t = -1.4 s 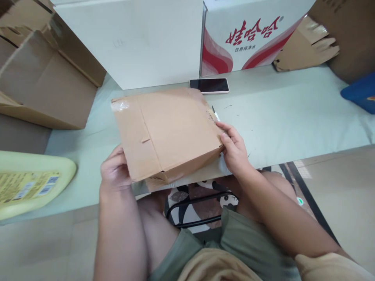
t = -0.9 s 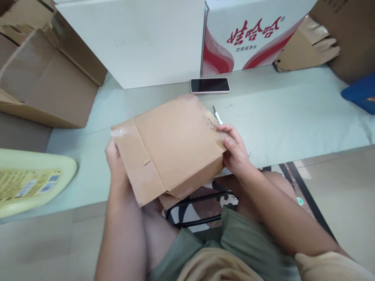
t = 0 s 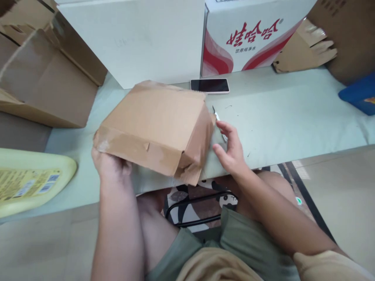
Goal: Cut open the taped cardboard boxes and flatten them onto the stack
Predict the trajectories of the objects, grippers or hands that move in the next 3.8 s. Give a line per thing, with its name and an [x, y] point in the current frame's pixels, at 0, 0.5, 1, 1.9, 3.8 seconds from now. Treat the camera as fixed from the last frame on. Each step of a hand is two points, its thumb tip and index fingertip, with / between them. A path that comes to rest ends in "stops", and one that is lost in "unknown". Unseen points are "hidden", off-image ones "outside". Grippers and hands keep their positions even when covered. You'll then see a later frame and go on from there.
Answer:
small brown cardboard box: [158, 129] [171, 118] [170, 117] [160, 140] [197, 193]
left hand: [112, 128]/[113, 130] [136, 127]/[126, 126] unknown
right hand: [212, 145]/[216, 124] [196, 152]/[213, 120] [210, 146]/[211, 125] [219, 157]/[211, 151] [233, 127]/[230, 135]

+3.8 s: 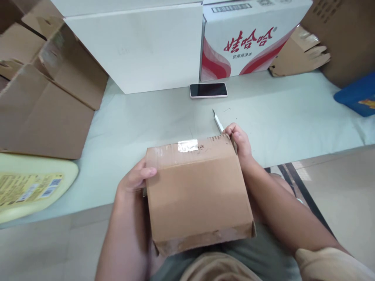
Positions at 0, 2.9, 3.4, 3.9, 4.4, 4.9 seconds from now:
small brown cardboard box: [198, 195] [281, 55] stops
small brown cardboard box: [42, 116] [42, 116] [42, 116] [35, 118] [126, 117] [183, 142]
left hand: [159, 169]/[166, 153] [145, 141]/[148, 138] [111, 143]/[114, 144] [87, 149]/[91, 152] [48, 175]/[35, 173] [96, 140]/[115, 123]
right hand: [232, 130]/[229, 137] [274, 100]/[278, 100] [143, 121]/[139, 119] [35, 141]/[24, 139] [128, 121]/[130, 119] [219, 134]/[219, 129]

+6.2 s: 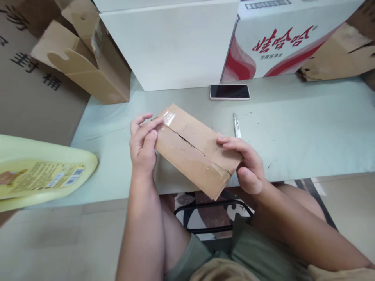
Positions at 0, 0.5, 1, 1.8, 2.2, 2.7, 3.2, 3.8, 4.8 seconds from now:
small brown cardboard box: [195, 151] [179, 147] [200, 118] [191, 156] [191, 159] [191, 159] [195, 159] [207, 158] [204, 159]
white utility knife: [237, 127] [237, 127] [237, 127] [237, 127] [237, 127] [238, 131] [235, 130] [226, 147] [215, 155]
left hand: [155, 129]/[160, 121] [131, 132]/[136, 121] [153, 130]/[174, 138] unknown
right hand: [238, 171]/[222, 149] [240, 149]/[230, 127] [225, 172]/[226, 134] [224, 163]/[207, 147] [220, 165]/[203, 153] [232, 141]/[234, 130] [235, 140]/[233, 128] [219, 155]/[209, 146] [216, 162]/[205, 160]

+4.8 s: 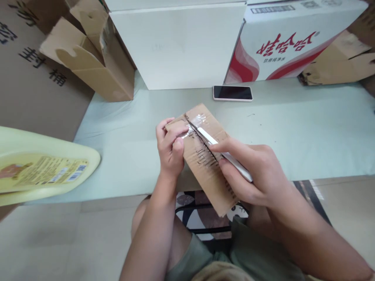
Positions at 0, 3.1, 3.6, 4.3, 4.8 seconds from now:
small brown cardboard box: [206, 158] [196, 117] [195, 115] [197, 148] [174, 130]
left hand: [179, 139]/[188, 131] [159, 125]/[163, 131] [157, 129]/[166, 125] unknown
right hand: [222, 159]/[211, 157] [217, 140]/[231, 113] [218, 137]/[237, 110] [251, 123]/[239, 123] [240, 120]/[245, 113]

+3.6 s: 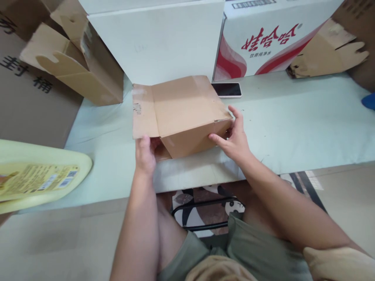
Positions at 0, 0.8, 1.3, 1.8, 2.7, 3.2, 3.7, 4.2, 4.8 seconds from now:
small brown cardboard box: [182, 116] [181, 149] [165, 131] [173, 127] outside [332, 47] stops
small brown cardboard box: [77, 67] [77, 67] [77, 67] [77, 67] [77, 67] [77, 67] [77, 67] [77, 67] [121, 102]
right hand: [206, 136]/[224, 108] [235, 121]/[226, 121] [226, 118]/[233, 110] [222, 124]/[219, 128] outside [299, 84]/[308, 74] [254, 83]/[249, 82] [87, 96]/[77, 94] [132, 99]/[147, 110]

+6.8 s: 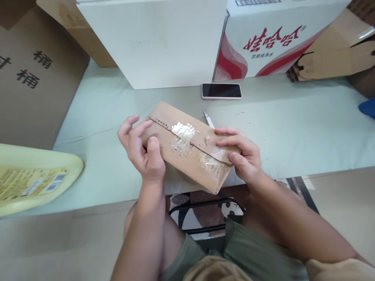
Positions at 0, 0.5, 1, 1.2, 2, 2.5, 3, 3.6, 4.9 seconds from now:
small brown cardboard box: [189, 147] [185, 145] [186, 146] [187, 145] [173, 144] [178, 146] [181, 145] [184, 145] [185, 145]
white utility knife: [209, 120] [209, 120] [209, 120] [209, 120] [209, 120] [209, 120] [209, 120] [223, 113] [207, 154]
left hand: [151, 137]/[152, 125] [175, 155]/[181, 137] [173, 157]/[188, 137] [172, 157]/[185, 137] [152, 151]/[166, 136] [160, 153]/[172, 138] [160, 152]/[174, 138] [161, 152]/[176, 138] [167, 151]/[173, 141]
right hand: [228, 153]/[214, 148] [227, 149]/[214, 148] [230, 153]/[218, 140] [243, 147]/[227, 126] [227, 151]/[206, 136] [217, 170]/[204, 152] [222, 140]/[214, 131] [226, 130]/[223, 122] [200, 148]/[198, 142]

